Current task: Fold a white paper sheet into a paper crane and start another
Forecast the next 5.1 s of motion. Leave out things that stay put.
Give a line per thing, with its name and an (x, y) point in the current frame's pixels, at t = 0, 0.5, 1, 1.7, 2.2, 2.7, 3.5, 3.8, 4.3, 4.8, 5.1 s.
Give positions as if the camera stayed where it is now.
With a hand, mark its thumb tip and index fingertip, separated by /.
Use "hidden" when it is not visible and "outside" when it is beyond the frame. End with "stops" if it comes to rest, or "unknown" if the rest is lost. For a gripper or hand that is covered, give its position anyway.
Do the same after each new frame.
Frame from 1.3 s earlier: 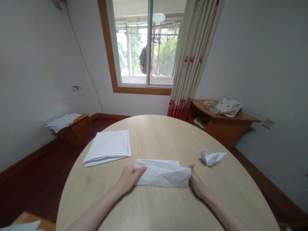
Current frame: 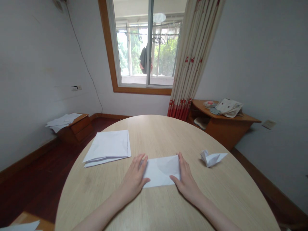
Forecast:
left hand: (146, 176)/(149, 157) (146, 182)/(154, 167) (155, 184)/(153, 168) (153, 184)/(154, 168) (146, 188)/(150, 165) unknown
right hand: (174, 173)/(179, 153) (168, 178)/(166, 160) (162, 183)/(162, 164) (163, 182)/(163, 165) (173, 181)/(166, 165) (180, 181)/(176, 160) (177, 173)/(175, 156) (177, 172)/(174, 156) (176, 173)/(176, 157) (179, 181)/(164, 171) (179, 183)/(163, 173)

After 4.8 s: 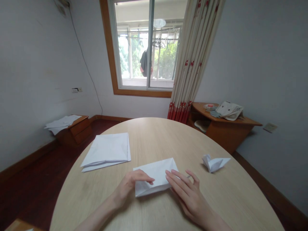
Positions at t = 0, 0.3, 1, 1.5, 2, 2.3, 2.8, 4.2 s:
white paper sheet: (156, 177) (157, 179) (160, 185) (159, 185) (159, 186) (159, 186) (159, 181) (159, 179)
left hand: (135, 176)/(155, 182) (148, 178)/(153, 175) (149, 190)/(154, 178) (154, 225)/(158, 181) (155, 214)/(158, 189) (153, 201)/(159, 191) (151, 190)/(156, 187) (149, 183)/(144, 173)
right hand: (182, 188)/(166, 178) (182, 190)/(165, 180) (171, 194)/(163, 188) (167, 199)/(159, 180) (168, 196)/(158, 184) (168, 195)/(159, 184) (172, 194)/(162, 186) (171, 181)/(175, 187)

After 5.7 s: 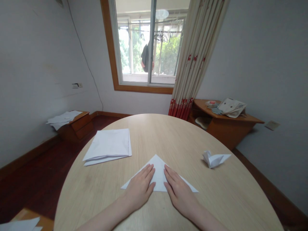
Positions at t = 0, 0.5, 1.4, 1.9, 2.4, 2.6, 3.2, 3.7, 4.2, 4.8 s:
left hand: (153, 183)/(157, 170) (156, 188)/(156, 169) (148, 179)/(151, 165) (138, 179)/(143, 162) (131, 181)/(140, 162) (128, 182)/(138, 162) (141, 167)/(147, 159) (158, 187)/(162, 172) stops

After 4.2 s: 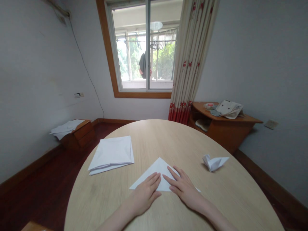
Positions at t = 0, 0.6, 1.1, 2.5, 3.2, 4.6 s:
left hand: (161, 193)/(164, 177) (160, 193)/(163, 178) (160, 193)/(164, 178) (157, 190)/(151, 165) (156, 186)/(152, 163) (145, 170)/(145, 162)
right hand: (169, 186)/(162, 175) (176, 189)/(173, 168) (189, 190)/(183, 165) (172, 180)/(171, 167) (173, 180)/(171, 167) (182, 171)/(178, 170)

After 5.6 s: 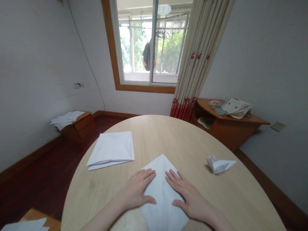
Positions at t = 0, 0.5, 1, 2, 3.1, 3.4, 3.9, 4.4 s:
white paper sheet: (163, 192) (161, 194) (159, 194) (165, 185) (163, 172) (162, 175) (162, 178) (162, 179)
left hand: (157, 206)/(158, 175) (154, 192)/(160, 180) (149, 182)/(152, 176) (161, 217)/(163, 188) (149, 175)/(151, 182) (149, 176)/(148, 182) (149, 176)/(145, 181) (149, 175)/(143, 180)
right hand: (171, 203)/(164, 178) (170, 212)/(161, 184) (169, 226)/(158, 195) (170, 197)/(163, 178) (173, 187)/(169, 188) (177, 183)/(175, 186) (177, 183)/(180, 186) (179, 179)/(187, 189)

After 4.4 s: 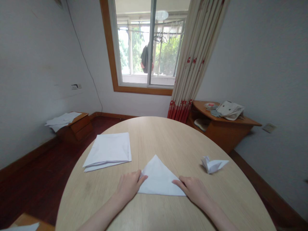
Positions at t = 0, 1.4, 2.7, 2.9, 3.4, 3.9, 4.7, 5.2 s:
white paper sheet: (158, 178) (156, 178) (158, 177) (158, 176) (158, 176) (156, 173) (158, 170) (159, 168)
left hand: (145, 175)/(139, 180) (156, 188)/(153, 168) (133, 187)/(145, 174) (130, 187)/(144, 173) (131, 187)/(144, 176) (130, 186)/(141, 165) (143, 178)/(148, 164) (140, 173)/(145, 159)
right hand: (174, 179)/(182, 189) (159, 188)/(158, 171) (182, 187)/(178, 169) (186, 187)/(180, 169) (187, 187)/(181, 169) (181, 175)/(176, 166) (174, 179)/(172, 164) (180, 174)/(179, 160)

